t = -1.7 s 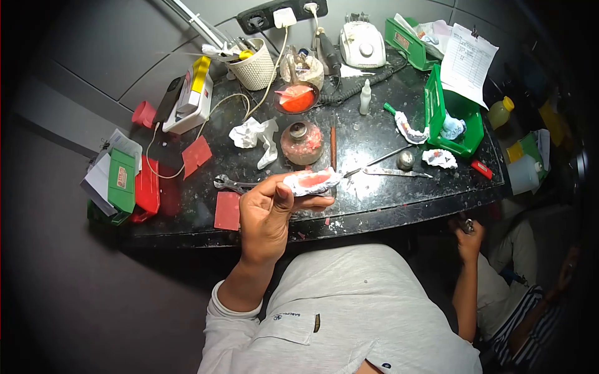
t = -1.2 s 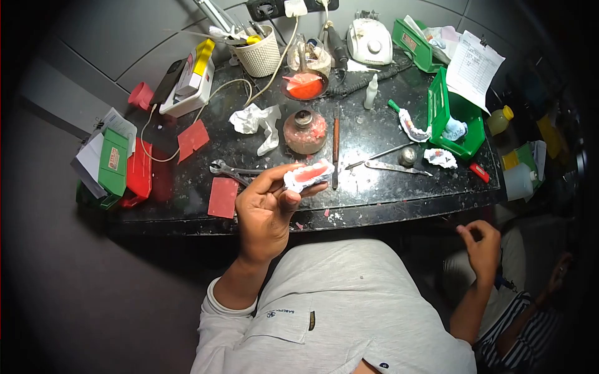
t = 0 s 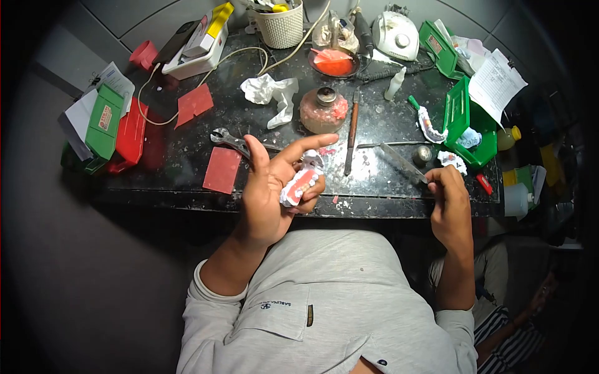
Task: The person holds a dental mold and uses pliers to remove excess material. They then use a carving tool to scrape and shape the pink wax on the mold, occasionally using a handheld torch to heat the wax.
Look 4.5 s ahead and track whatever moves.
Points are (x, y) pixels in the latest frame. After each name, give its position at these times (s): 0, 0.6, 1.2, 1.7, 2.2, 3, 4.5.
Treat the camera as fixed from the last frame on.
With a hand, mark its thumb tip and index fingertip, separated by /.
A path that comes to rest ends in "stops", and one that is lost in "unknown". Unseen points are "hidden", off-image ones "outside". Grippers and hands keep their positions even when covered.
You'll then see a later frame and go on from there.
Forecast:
white dental mold with pink wax and teeth: (301, 184) (306, 212) (301, 217) (303, 216) (306, 217) (304, 222) (301, 224)
flat steel carving scalpel: (407, 165) (396, 241) (348, 252) (350, 253) (352, 255) (356, 267) (351, 274)
left hand: (236, 131)/(334, 143) (216, 155)/(336, 200) (203, 177)/(333, 212) (207, 178)/(331, 210) (220, 173)/(329, 213) (233, 174)/(330, 210) (246, 144)/(323, 215)
right hand: (433, 182)/(432, 178) (356, 238)/(364, 224) (329, 252)/(323, 238) (328, 245)/(323, 235) (335, 246)/(330, 232) (338, 257)/(330, 233) (329, 251)/(324, 239)

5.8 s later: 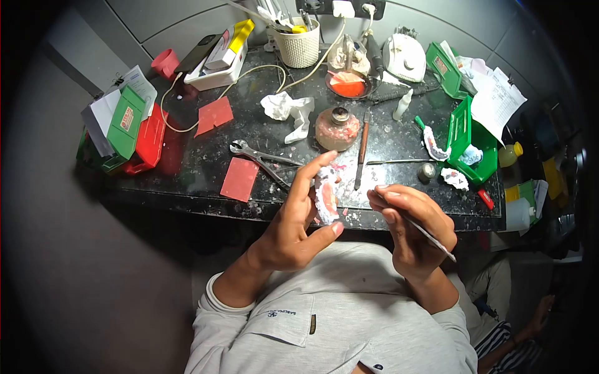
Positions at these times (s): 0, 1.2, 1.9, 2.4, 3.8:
flat steel carving scalpel: (416, 225) (397, 230) (403, 227) (394, 223) (388, 211)
left hand: (340, 223)/(336, 156) (340, 218)/(327, 183) (350, 232)/(329, 173) (352, 222)/(310, 169) (340, 213)/(315, 171)
right hand: (383, 206)/(387, 190) (361, 222)/(360, 214) (370, 222)/(365, 219) (367, 218)/(360, 216) (369, 210)/(357, 204)

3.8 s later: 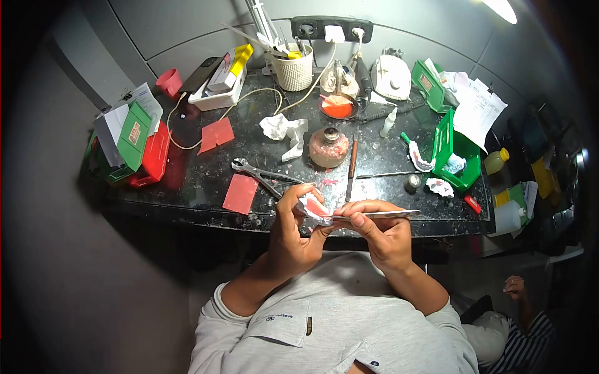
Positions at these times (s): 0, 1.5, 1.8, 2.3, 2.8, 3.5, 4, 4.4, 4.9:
white dental mold with pink wax and teeth: (314, 209) (313, 201) (325, 208) (331, 218) (330, 219) (328, 220) (325, 219) (311, 208) (318, 213)
flat steel carving scalpel: (374, 215) (384, 196) (428, 191) (393, 240) (386, 244) (383, 243) (381, 246) (422, 203) (386, 232)
left hand: (333, 221)/(309, 182) (337, 222)/(308, 174) (340, 237)/(321, 168) (331, 251)/(333, 186) (333, 253)/(334, 184) (330, 254)/(333, 188) (327, 252)/(328, 184) (332, 239)/(301, 174) (331, 240)/(312, 189)
right hand: (357, 215)/(347, 211) (382, 192)/(369, 192) (424, 194)/(410, 199) (355, 233)/(357, 221) (349, 237)/(348, 230) (347, 236)/(345, 229) (349, 240)/(344, 234) (397, 217)/(392, 209) (354, 235)/(348, 228)

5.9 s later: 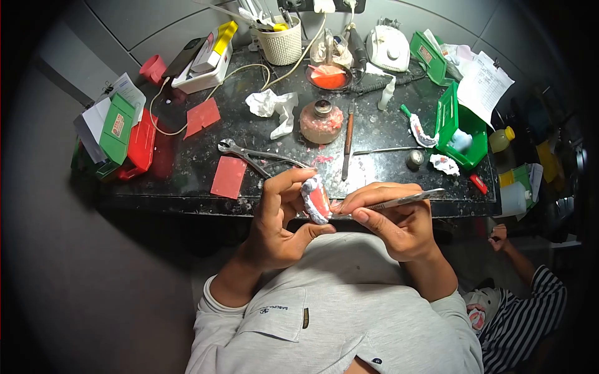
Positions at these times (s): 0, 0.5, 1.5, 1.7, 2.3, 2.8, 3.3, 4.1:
white dental mold with pink wax and teeth: (316, 200) (319, 200) (309, 184) (305, 184) (318, 187) (313, 190) (313, 188) (311, 179)
flat steel carving scalpel: (387, 204) (388, 202) (374, 200) (385, 192) (409, 182) (386, 223) (381, 215) (372, 184)
left hand: (331, 227)/(308, 170) (328, 240)/(309, 164) (329, 206)/(290, 156) (329, 204)/(286, 159) (325, 221)/(313, 151) (324, 220)/(304, 153) (328, 217)/(303, 155) (335, 201)/(301, 150)
right hand: (357, 213)/(348, 207) (356, 217)/(348, 213) (356, 204)/(343, 201) (362, 195)/(352, 188) (380, 183)/(377, 174) (344, 220)/(341, 211) (345, 210)/(340, 205) (358, 183)/(345, 183)

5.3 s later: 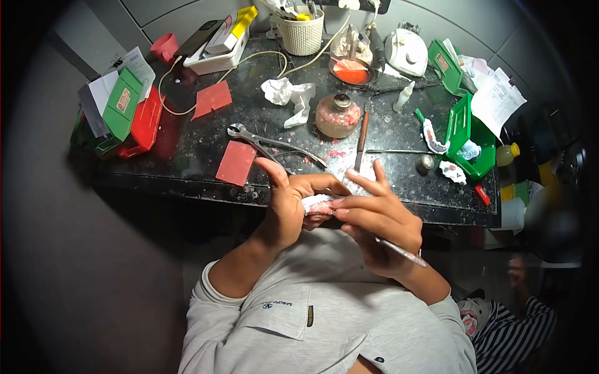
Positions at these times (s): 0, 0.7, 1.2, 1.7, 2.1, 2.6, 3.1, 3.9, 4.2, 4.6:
white dental mold with pink wax and teeth: (319, 205) (319, 210) (322, 209) (317, 176) (313, 170) (313, 183) (322, 207) (319, 210) (319, 200) (311, 174)
flat steel carving scalpel: (382, 240) (372, 243) (372, 238) (448, 187) (436, 206) (419, 228) (377, 256) (380, 248) (393, 236) (407, 198)
left hand: (251, 154)/(347, 190) (253, 151)/(349, 196) (265, 147)/(346, 198) (304, 157)/(343, 159) (301, 158)/(328, 142) (335, 196)/(303, 160) (345, 202)/(308, 198) (345, 217)/(344, 188) (345, 211)/(308, 184) (324, 186)/(308, 134)
right hand: (342, 221)/(339, 210) (332, 230)/(328, 222) (336, 227)/(330, 219) (437, 192)/(424, 184) (398, 206)/(400, 193) (385, 194)/(390, 181) (350, 228)/(351, 210) (355, 222)/(351, 211) (361, 212)/(358, 203) (379, 192)/(371, 181)

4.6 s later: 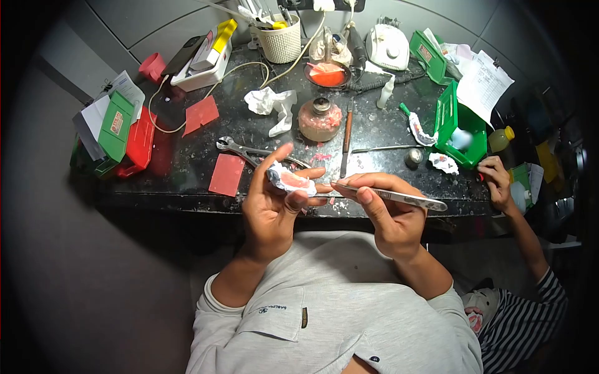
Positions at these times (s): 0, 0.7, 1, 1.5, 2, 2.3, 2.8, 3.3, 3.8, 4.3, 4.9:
white dental mold with pink wax and teeth: (291, 180) (304, 187) (302, 193) (302, 194) (303, 192) (301, 192) (307, 196) (310, 195) (312, 203) (309, 204) (307, 199)
flat steel carving scalpel: (388, 194) (387, 192) (379, 227) (375, 229) (379, 229) (380, 230) (381, 240) (413, 221) (379, 239) (366, 243) (403, 227)
left hand: (302, 191)/(286, 141) (309, 194)/(301, 169) (309, 202)/(297, 175) (307, 203)/(297, 176) (301, 198)/(297, 170) (295, 193)/(300, 168) (288, 187)/(320, 167) (305, 197)/(306, 156) (320, 207)/(301, 200) (318, 211)/(297, 203) (311, 205)/(300, 197)
right hand: (359, 191)/(350, 181) (361, 189)/(353, 177) (340, 208)/(339, 195) (339, 207)/(338, 199) (343, 210)/(342, 201) (345, 212)/(343, 203) (339, 224)/(339, 212) (376, 200)/(373, 187) (341, 216)/(341, 200) (331, 222)/(331, 207) (361, 192)/(362, 183)

